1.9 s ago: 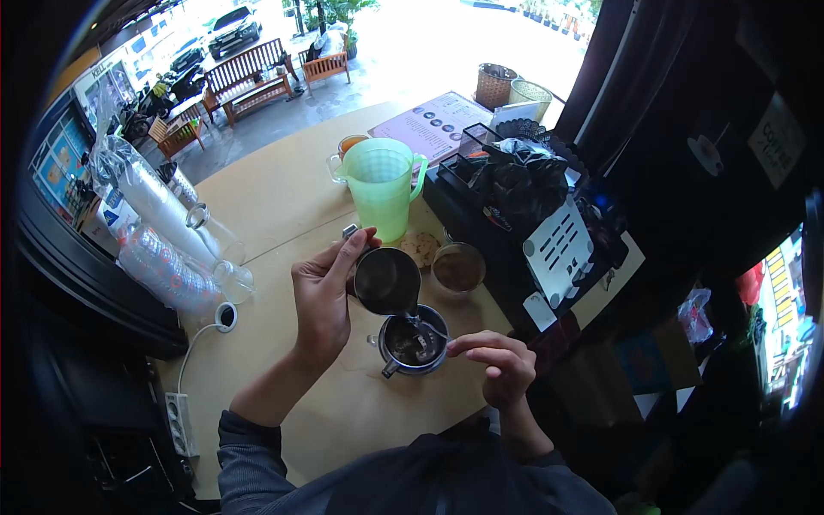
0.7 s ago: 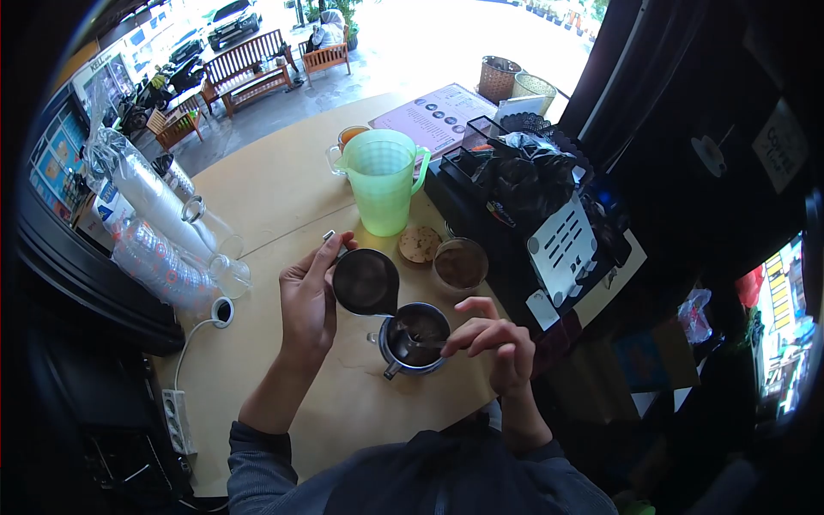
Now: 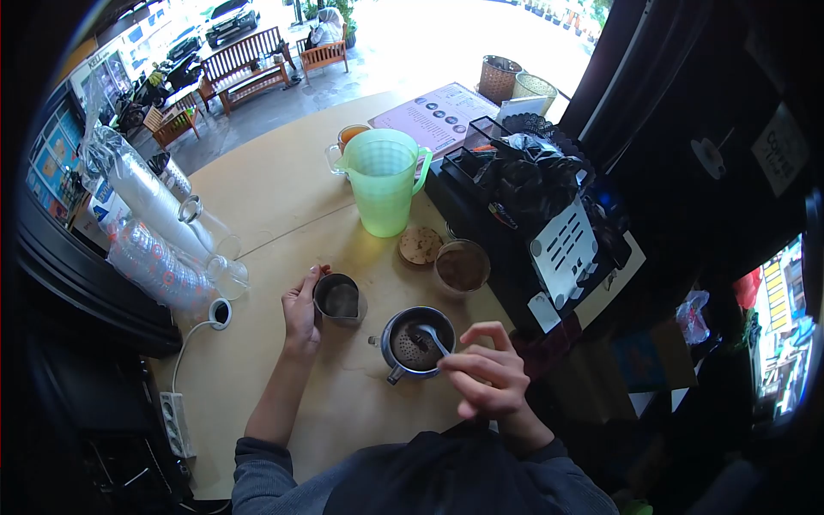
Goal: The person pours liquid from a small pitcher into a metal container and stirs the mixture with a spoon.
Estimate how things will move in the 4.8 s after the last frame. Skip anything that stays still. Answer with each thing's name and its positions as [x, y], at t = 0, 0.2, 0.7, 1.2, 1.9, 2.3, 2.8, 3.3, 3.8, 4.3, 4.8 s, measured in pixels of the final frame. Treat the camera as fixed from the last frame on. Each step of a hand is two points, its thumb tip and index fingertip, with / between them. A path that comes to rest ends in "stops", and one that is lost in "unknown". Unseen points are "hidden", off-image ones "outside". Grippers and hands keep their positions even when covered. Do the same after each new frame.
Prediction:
metal spoon: [440, 345] [446, 349] [427, 351] [431, 343] [436, 352] [444, 339] [443, 348] [439, 353] [444, 350] [507, 294] [488, 262]
right hand: [458, 421]/[453, 375] [465, 421]/[468, 384] [455, 424]/[450, 381] [490, 395]/[456, 366] [500, 407]/[465, 375] [522, 377]/[474, 363] [530, 368]/[479, 360] [529, 381]/[475, 368] [483, 414]/[466, 375] [564, 312]/[552, 306] [532, 248]/[524, 254]

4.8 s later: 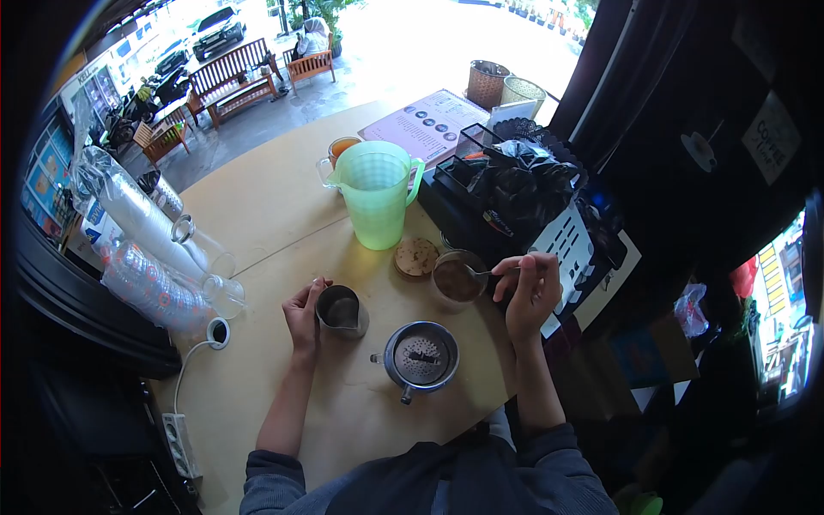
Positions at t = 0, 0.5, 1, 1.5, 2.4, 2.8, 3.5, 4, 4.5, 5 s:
small steel pitcher: [340, 312] [341, 310] [341, 310] [342, 310] [340, 311] [344, 310] [361, 300] [385, 309] [376, 307] [376, 311]
metal spoon: [487, 273] [475, 281] [469, 284] [473, 280] [456, 355] [454, 353] [452, 353] [454, 353] [441, 365] [443, 350]
right hand: [530, 257]/[522, 263] [494, 271]/[489, 282] [485, 268]/[482, 281] [516, 264]/[501, 275] [508, 392]/[502, 373] [498, 381]/[496, 372] [505, 374]/[492, 364] [515, 382]/[493, 365] [505, 395]/[481, 369] [522, 377]/[479, 365]

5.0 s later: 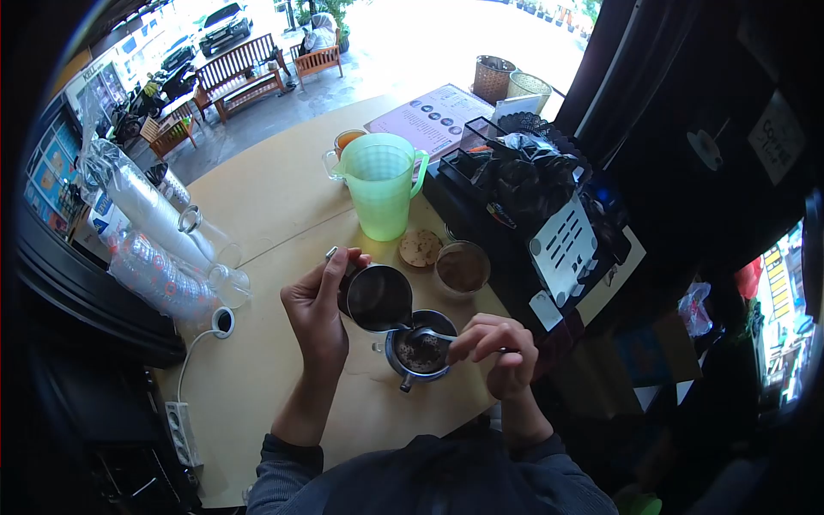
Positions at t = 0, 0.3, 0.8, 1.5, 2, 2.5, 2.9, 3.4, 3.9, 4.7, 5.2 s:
small steel pitcher: [377, 297] [378, 301] [350, 296] stops
metal spoon: [442, 336] [442, 337] [447, 337] [449, 336] [455, 344] [447, 365] [433, 363] [450, 365] [449, 372] [452, 371] [458, 370]
left hand: [339, 253]/[354, 250] [338, 254]/[354, 251] [318, 261]/[332, 263] [331, 269]/[339, 274] [348, 324]/[389, 298] [384, 330]/[423, 309] [383, 321]/[425, 315] [389, 319]/[422, 317] stops
right hand: [519, 364]/[478, 353] [522, 357]/[481, 352] [509, 377]/[477, 356] [507, 403]/[492, 363] [528, 362]/[489, 351] [465, 434]/[470, 393] [470, 440]/[466, 396] [490, 435]/[475, 394] [495, 431]/[479, 393] [501, 438]/[481, 400] [522, 441]/[493, 404]

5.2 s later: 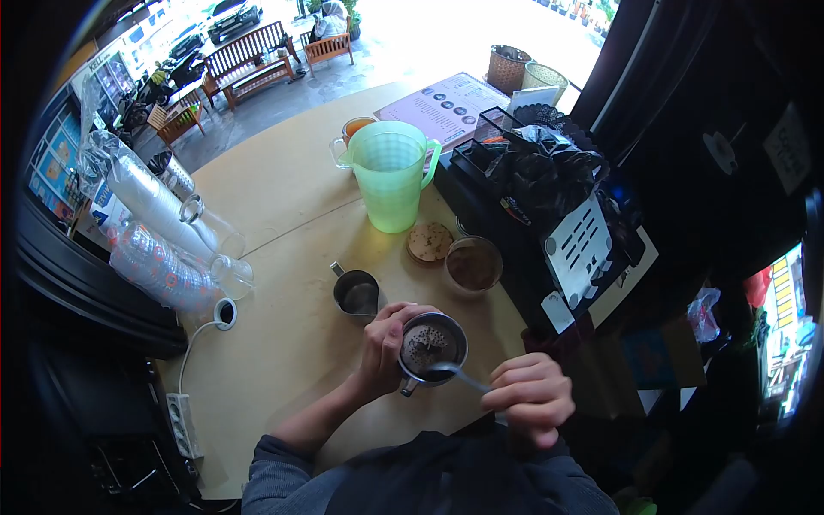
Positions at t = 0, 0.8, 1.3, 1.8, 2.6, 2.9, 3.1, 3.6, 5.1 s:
small steel pitcher: [358, 295] [358, 295] [358, 295] [358, 295] [358, 295] [358, 295] [358, 295] [358, 295] [389, 295]
metal spoon: [467, 379] [446, 374] [441, 351] [451, 340] [455, 350] [503, 351] [542, 308] [525, 332] [474, 351]
left hand: [401, 325]/[434, 319] [397, 324]/[431, 315] [398, 323]/[432, 315] [399, 324]/[433, 316] [399, 326]/[431, 318] [399, 336]/[429, 316] [394, 367]/[430, 314] [312, 271]/[317, 248] [369, 219]/[338, 262]
right hand: [530, 457]/[502, 415] [537, 426]/[474, 396] [496, 427]/[462, 379] [536, 381]/[482, 361] [487, 447]/[472, 390] [599, 425]/[562, 386] [597, 379]/[582, 341] [597, 394]/[576, 357] [588, 371]/[543, 350]

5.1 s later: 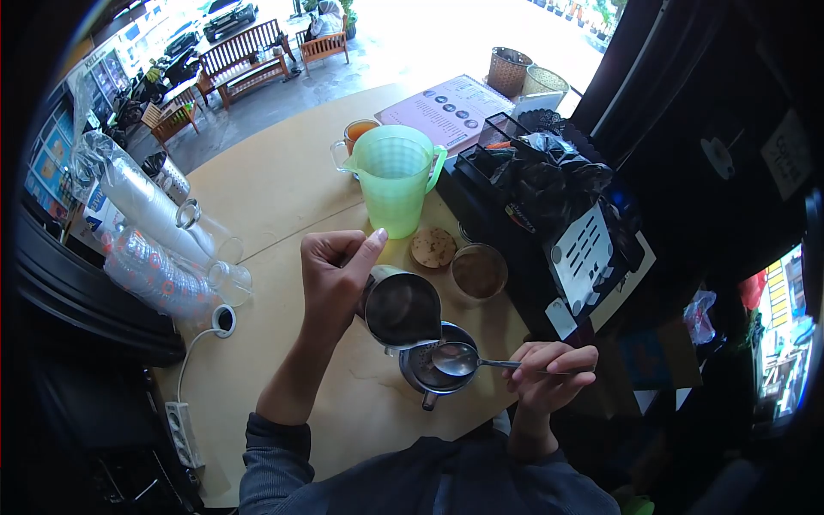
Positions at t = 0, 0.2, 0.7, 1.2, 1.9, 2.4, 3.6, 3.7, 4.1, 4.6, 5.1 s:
small steel pitcher: [400, 308] [408, 316] [418, 322] [391, 315] [387, 317] [385, 318] [390, 322] [390, 323] [389, 333] [388, 335] [383, 337]
metal spoon: [487, 363] [485, 363] [484, 361] [489, 374] [468, 358] [472, 363] [482, 363] [479, 375] [471, 367] [455, 377] [472, 380]
left hand: [381, 231]/[350, 277] [394, 237]/[362, 283] [400, 243]/[365, 288] [361, 242]/[337, 286] unknown
right hand: [598, 381]/[554, 361] [593, 377]/[549, 359] [588, 378]/[542, 359] [586, 427]/[529, 393] [530, 431]/[498, 384] [537, 424]/[497, 387] [520, 417]/[503, 380] [504, 435]/[495, 400] [525, 420]/[494, 386] [511, 436]/[478, 398] [496, 462]/[487, 401]

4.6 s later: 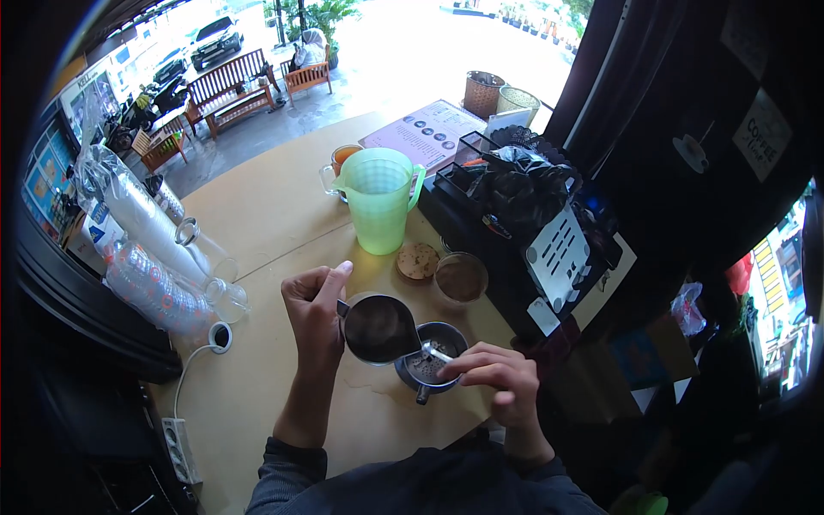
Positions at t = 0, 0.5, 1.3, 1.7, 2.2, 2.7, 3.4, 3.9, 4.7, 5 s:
small steel pitcher: [379, 328] [374, 330] [378, 329] [379, 329] [376, 329] [373, 328] [375, 330] [362, 306] stops
metal spoon: [440, 357] [457, 359] [448, 365] [446, 379] [449, 366] [461, 362] [461, 369] [512, 296] [486, 269] [483, 266]
right hand: [497, 406]/[465, 379] [487, 433]/[474, 383] [436, 452]/[445, 400] [479, 465]/[458, 411] [470, 452]/[455, 400] [543, 404]/[481, 392] [491, 451]/[477, 396] [569, 327]/[548, 309] [525, 251]/[509, 257] [520, 247]/[504, 253]

